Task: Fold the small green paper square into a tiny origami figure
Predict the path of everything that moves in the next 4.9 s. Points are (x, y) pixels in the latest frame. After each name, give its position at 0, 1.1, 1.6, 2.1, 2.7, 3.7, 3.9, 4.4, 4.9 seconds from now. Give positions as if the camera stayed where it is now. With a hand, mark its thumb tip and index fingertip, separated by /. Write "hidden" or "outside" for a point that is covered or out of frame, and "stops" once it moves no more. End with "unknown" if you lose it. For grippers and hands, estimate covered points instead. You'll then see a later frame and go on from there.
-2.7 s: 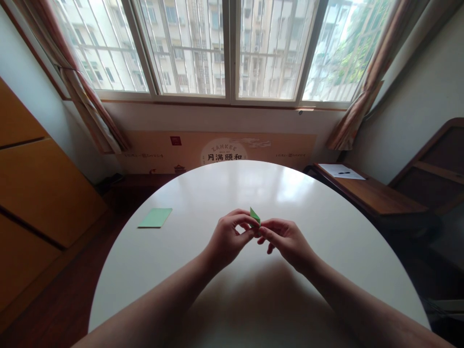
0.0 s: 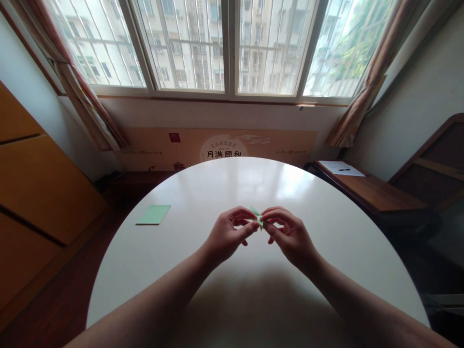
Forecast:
left hand: (261, 224)/(257, 222) (254, 229)/(261, 218) (249, 226)/(259, 218) (254, 221)/(258, 216) (254, 222)/(261, 216) (258, 220)/(251, 217) (261, 222)/(253, 221) (259, 221)/(254, 219) (258, 220)/(249, 221)
right hand: (263, 223)/(260, 223) (261, 225)/(259, 226) (264, 222)/(261, 218) (262, 223)/(258, 220) (257, 230)/(258, 221) (260, 222)/(258, 219) (259, 224)/(258, 221) (257, 226)/(252, 220) (257, 225)/(251, 220)

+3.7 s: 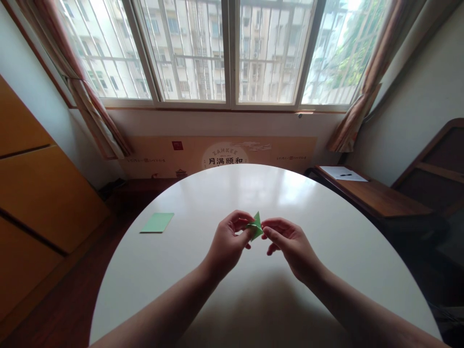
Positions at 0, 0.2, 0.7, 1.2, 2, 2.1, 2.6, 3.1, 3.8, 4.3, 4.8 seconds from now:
folded green origami paper: (257, 226) (257, 227) (258, 226) (258, 225) (261, 228) (260, 227) (262, 227) (265, 229) (266, 231) (262, 230) (260, 230)
left hand: (261, 228)/(254, 225) (264, 230)/(257, 228) (262, 229)/(257, 227) (261, 227)/(252, 229) (259, 227)/(254, 224) (258, 226)/(253, 222) (262, 229)/(258, 228) (265, 234)/(262, 228) (268, 233)/(265, 232) (262, 228)/(256, 227) (264, 231)/(253, 232)
right hand: (264, 229)/(261, 227) (263, 231)/(261, 229) (261, 234)/(255, 228) (260, 233)/(254, 228) (265, 226)/(258, 231) (266, 225)/(258, 227) (265, 229)/(262, 215) (265, 230)/(268, 223) (266, 230)/(268, 214) (268, 224)/(265, 225) (265, 230)/(261, 227)

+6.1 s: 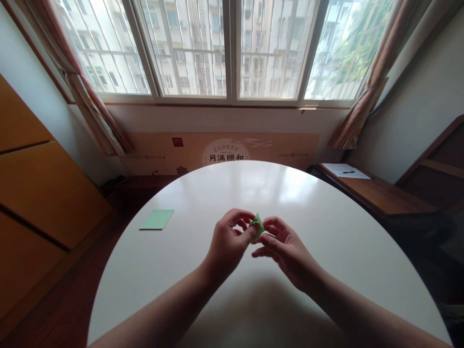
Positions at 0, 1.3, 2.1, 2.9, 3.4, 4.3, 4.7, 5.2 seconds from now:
folded green origami paper: (257, 228) (260, 229) (266, 227) (270, 231) (267, 230) (262, 231) stops
left hand: (259, 226)/(256, 222) (255, 231)/(260, 225) (266, 232)/(264, 222) (267, 232)/(267, 231) (261, 232)/(261, 227) (259, 227)/(261, 221) (263, 226)/(262, 218) (261, 227)/(264, 218)
right hand: (260, 236)/(262, 231) (259, 236)/(264, 229) (269, 234)/(271, 227) (274, 235)/(275, 234) (273, 235)/(273, 234) (263, 233)/(268, 232) stops

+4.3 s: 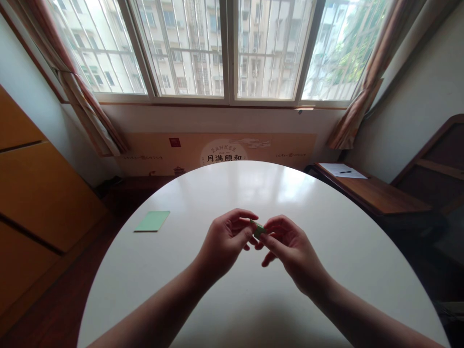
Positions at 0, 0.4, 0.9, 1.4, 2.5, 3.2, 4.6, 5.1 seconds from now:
folded green origami paper: (259, 232) (260, 231) (259, 230) (258, 232) (259, 236) (260, 236) (264, 236) (264, 244)

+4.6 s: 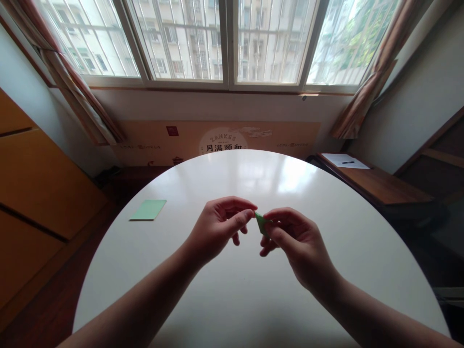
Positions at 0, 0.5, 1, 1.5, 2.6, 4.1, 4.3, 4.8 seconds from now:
folded green origami paper: (262, 225) (262, 233) (264, 230) (264, 233) (263, 233) (266, 234) (267, 234) (264, 237)
left hand: (255, 213)/(258, 213) (254, 224)/(259, 214) (259, 216)/(259, 215) (261, 216)/(261, 224) (247, 210)/(251, 220) (260, 222)/(262, 225) (260, 223)/(262, 226) (257, 223)/(258, 230)

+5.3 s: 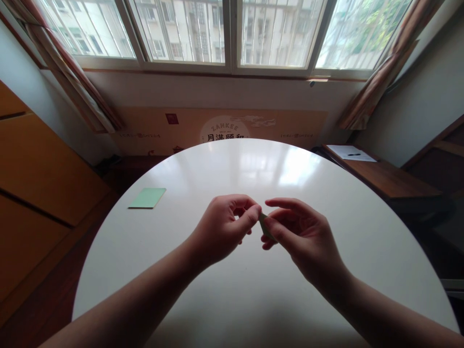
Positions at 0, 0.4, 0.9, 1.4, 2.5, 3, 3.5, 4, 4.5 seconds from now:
left hand: (262, 211)/(262, 224) (259, 207)/(258, 223) (257, 202)/(257, 214) (258, 206)/(259, 215) (260, 210)/(260, 216) (256, 203)/(256, 214) (260, 210)/(261, 221) (264, 212)/(263, 217) (262, 215)/(260, 219)
right hand: (265, 222)/(265, 208) (265, 219)/(267, 211) (268, 216)/(271, 206) (263, 217)/(262, 216) (264, 221)/(262, 218) (265, 217)/(265, 216) (261, 220)/(265, 212) (266, 213)/(268, 207) (263, 211)/(259, 217)

